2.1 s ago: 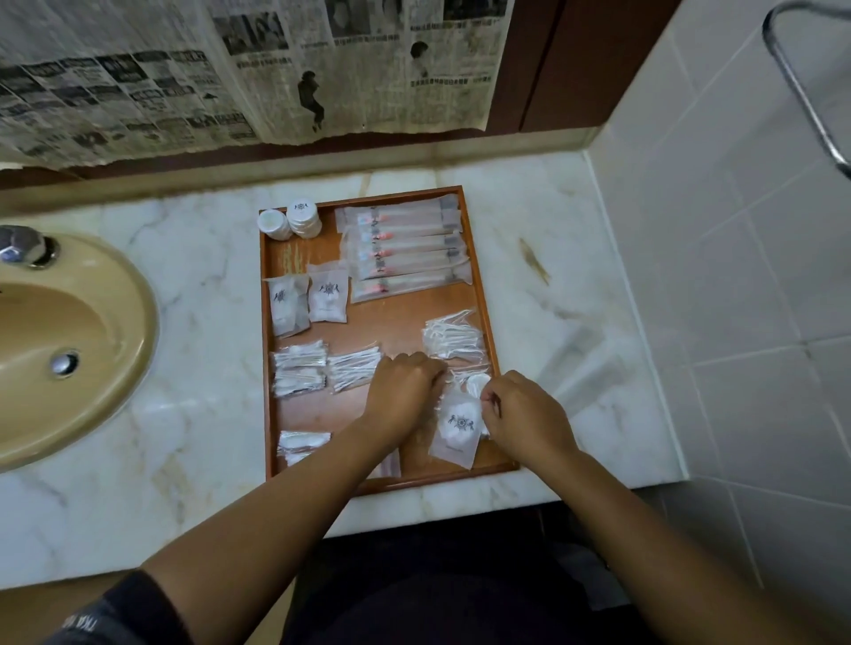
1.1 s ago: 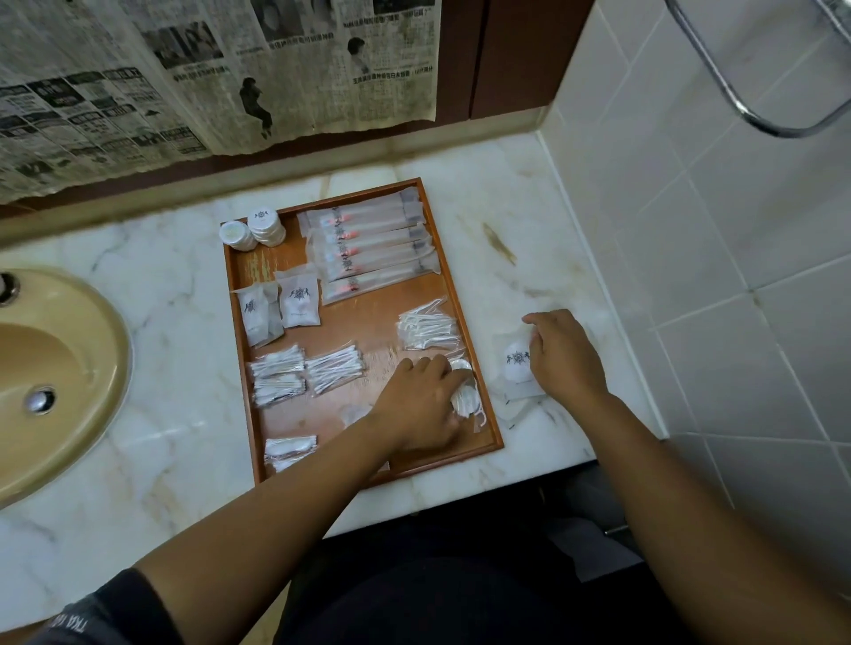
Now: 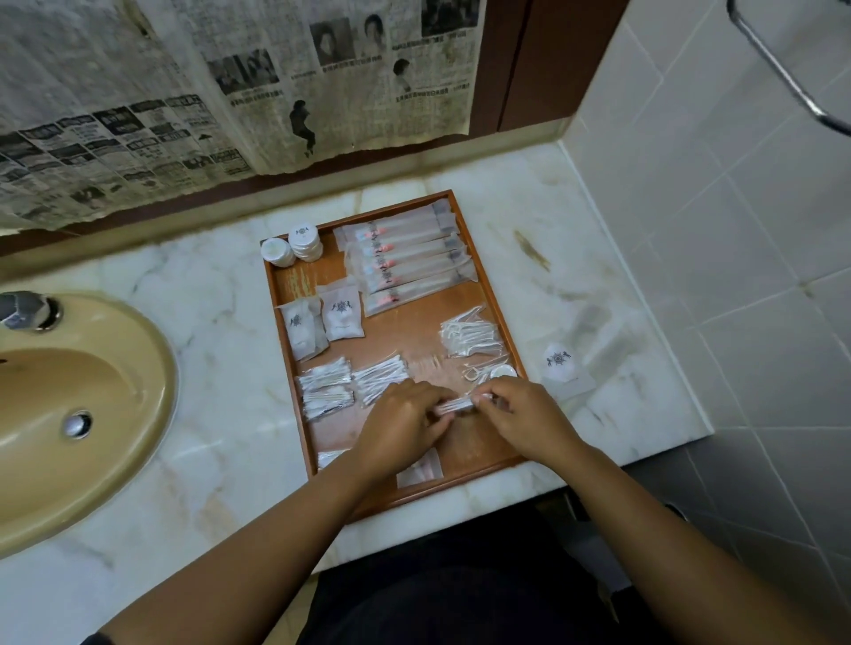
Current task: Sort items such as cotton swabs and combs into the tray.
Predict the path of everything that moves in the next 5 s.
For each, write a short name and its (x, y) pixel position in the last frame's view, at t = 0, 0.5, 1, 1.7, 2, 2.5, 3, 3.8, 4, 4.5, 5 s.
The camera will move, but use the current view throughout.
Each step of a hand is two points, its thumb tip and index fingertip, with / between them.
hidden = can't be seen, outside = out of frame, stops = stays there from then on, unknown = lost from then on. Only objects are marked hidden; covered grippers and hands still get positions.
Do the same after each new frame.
small packet of cotton swabs: (455, 404) (363, 372) (367, 348) (383, 350) (383, 350) (383, 350) (383, 350) hidden hidden hidden hidden
wrapped white floss pick: hidden hidden hidden hidden hidden (474, 375) (444, 380) (421, 340) stops
left hand: (451, 412)/(455, 396) (355, 384)/(354, 376) (347, 362)/(353, 355) (416, 383)/(413, 373) (470, 419)/(465, 397) (474, 410)/(473, 403) (438, 380)/(435, 377) (411, 345)/(410, 344) (415, 352)/(412, 351) (418, 353)/(415, 351) (416, 354)/(410, 342)
right hand: (478, 397)/(473, 401) (391, 365)/(388, 365) (398, 346)/(397, 344) (477, 350)/(472, 338) (498, 412)/(507, 397) (522, 400)/(514, 392) (503, 337)/(497, 332) (476, 314)/(469, 308) (484, 372)/(477, 360) (496, 379)/(496, 377) (477, 398)/(471, 383)

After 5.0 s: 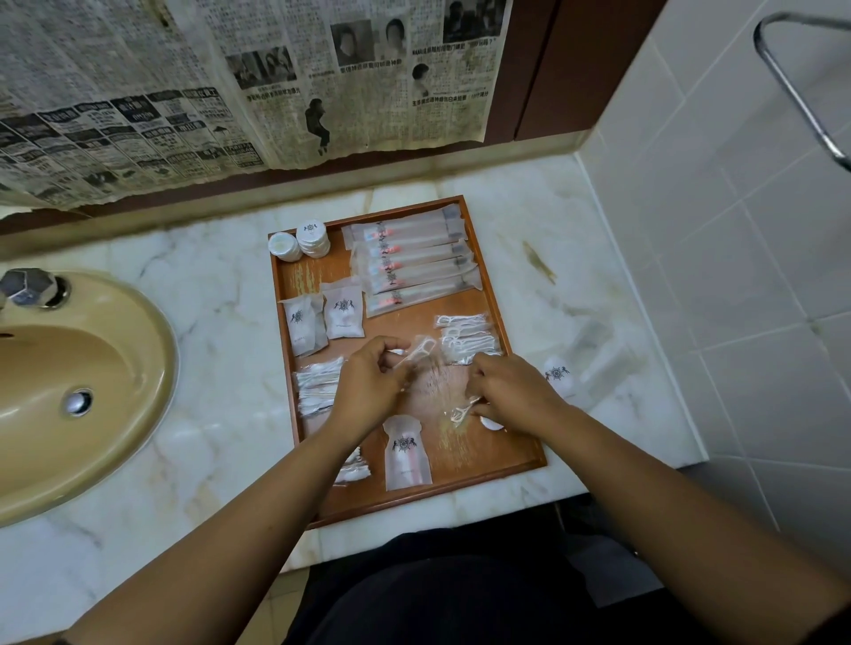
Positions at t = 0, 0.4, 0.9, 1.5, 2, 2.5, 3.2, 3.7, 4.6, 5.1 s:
wrapped white floss pick: (418, 352) (422, 355) (449, 321) (467, 318) hidden hidden hidden hidden hidden hidden
few wrapped white floss picks: (464, 410) (477, 375) (521, 340) (531, 333) (511, 316) (473, 336) (467, 305) (459, 302) hidden hidden
left hand: (415, 360)/(410, 347) (417, 361)/(414, 359) (446, 326)/(445, 324) (465, 337)/(470, 325) (447, 306)/(449, 312) (458, 335)/(453, 344) (433, 322)/(433, 341) (438, 321)/(436, 305) (436, 325)/(439, 330) (449, 353)/(442, 334)
right hand: (473, 407)/(468, 392) (473, 389)/(467, 376) (503, 342)/(507, 353) (518, 342)/(518, 350) (493, 330)/(495, 325) (491, 336)/(481, 330) (484, 314)/(467, 300) (482, 304)/(471, 297) (476, 320)/(464, 315) (476, 340)/(465, 321)

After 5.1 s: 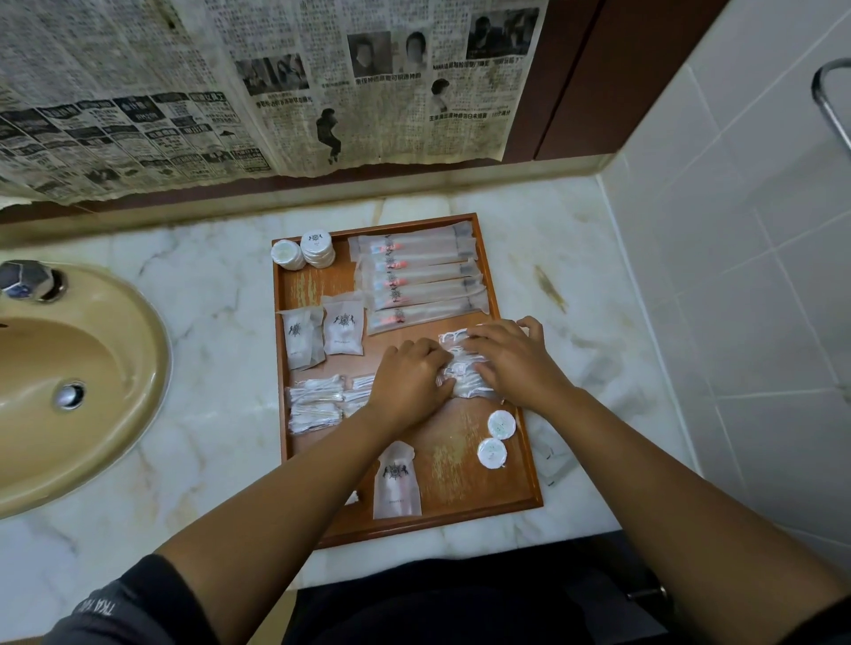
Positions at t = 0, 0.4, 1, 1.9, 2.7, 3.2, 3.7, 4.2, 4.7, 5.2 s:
small round white container: (501, 424) (501, 424) (501, 424) (501, 430) (401, 322) (328, 245) (318, 242) (283, 243) stops
small round white container: (492, 453) (492, 453) (492, 453) (493, 455) (331, 327) (279, 250) (281, 249) (275, 253) hidden hidden
left hand: (450, 379)/(444, 357) (461, 383)/(461, 355) (456, 363)/(461, 344) (491, 466)/(468, 459) (347, 336)/(325, 321) (287, 263)/(272, 254) (287, 255)/(275, 253) (275, 286)/(260, 275) (272, 288)/(272, 284) (314, 288)/(310, 275)
right hand: (479, 367)/(469, 346) (488, 399)/(487, 394) (484, 386)/(479, 383) (512, 437)/(495, 418) (393, 343)/(393, 308) (325, 260)/(319, 228) (322, 260)/(312, 227) (277, 251)/(279, 227) (273, 256)/(279, 232) (396, 305)/(400, 270)

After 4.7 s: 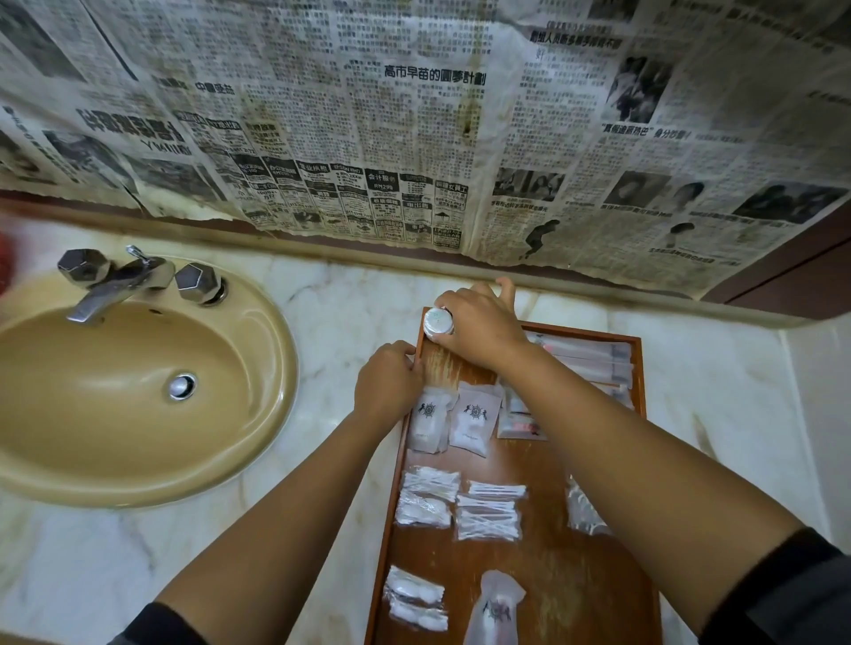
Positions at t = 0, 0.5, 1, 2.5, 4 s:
white frosted sachet with logo: hidden hidden (732, 632) (676, 541) (542, 635)
comb in frosted wrapper: hidden hidden (766, 596) (727, 619) (726, 580)
left hand: (417, 359)/(414, 352) (478, 388)/(474, 370) (688, 572)/(684, 546) (666, 537)/(665, 539) (526, 584)/(526, 566)
right hand: (431, 330)/(440, 306) (563, 436)/(574, 397) outside/(821, 636) (776, 618)/(743, 590) (543, 609)/(546, 604)

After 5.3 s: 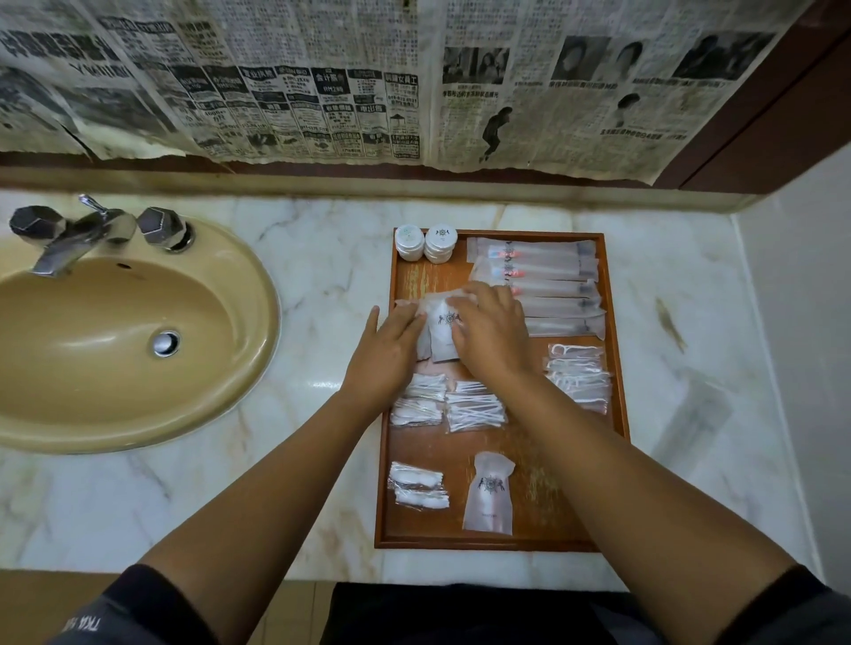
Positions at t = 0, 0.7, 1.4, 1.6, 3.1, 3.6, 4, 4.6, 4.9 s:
comb in frosted wrapper: (689, 423) (689, 423) (689, 423) hidden (556, 437) (565, 424) (563, 431) (551, 478) (544, 473)
frosted sachet with pink item: (489, 493) (489, 493) (489, 493) (489, 493) (489, 493) (488, 502) (487, 459) (530, 388) (526, 376)
left hand: (407, 350)/(417, 316) (417, 337)/(412, 314) (481, 338)/(489, 316) (598, 382)/(608, 365) (505, 444)/(509, 420) (476, 474)/(482, 461) (470, 418)/(475, 417) (527, 348)/(528, 351) (526, 338)/(526, 341)
right hand: (459, 327)/(456, 304) (443, 347)/(452, 319) (557, 359)/(565, 340) (653, 415)/(674, 404) (599, 450)/(597, 440) (608, 444)/(608, 433) (603, 445)/(594, 421) (592, 478)/(582, 465) (587, 474)/(576, 460)

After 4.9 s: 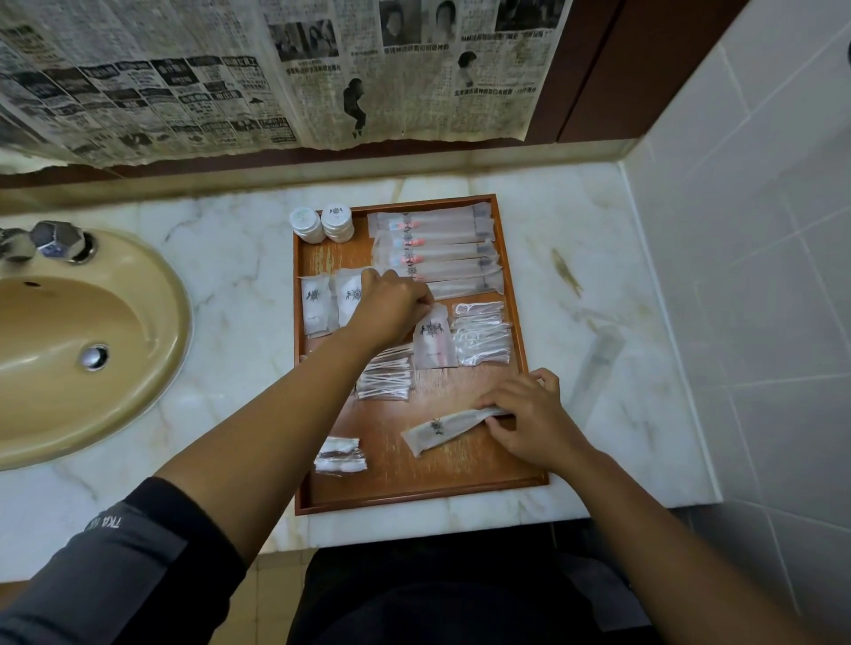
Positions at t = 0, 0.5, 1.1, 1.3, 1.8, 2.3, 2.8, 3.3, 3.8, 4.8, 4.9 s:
comb in frosted wrapper: (455, 426) (440, 419) (448, 414) (450, 411) (455, 409) (476, 406) (454, 409) stops
comb in frosted wrapper: (593, 376) (593, 376) (593, 376) (593, 376) (593, 376) (593, 376) (624, 378) (631, 367) (502, 390) (453, 451) (453, 452)
left hand: (424, 301)/(426, 304) (416, 357)/(418, 344) (438, 478)/(417, 427) (441, 479)/(411, 421) (438, 471)/(415, 418) (456, 422)/(450, 388) (581, 337)/(627, 326) (565, 325)/(575, 326) (448, 377)/(449, 350) (415, 434)/(418, 435) (415, 437)/(418, 437)
right hand: (488, 419)/(477, 407) (469, 420)/(462, 404) (450, 469)/(466, 411) (453, 462)/(479, 407) (453, 454)/(481, 405) (497, 416)/(511, 390) (556, 413)/(601, 398) (588, 398)/(597, 403) (522, 391)/(522, 372) (494, 424)/(482, 412) (492, 428)/(480, 416)

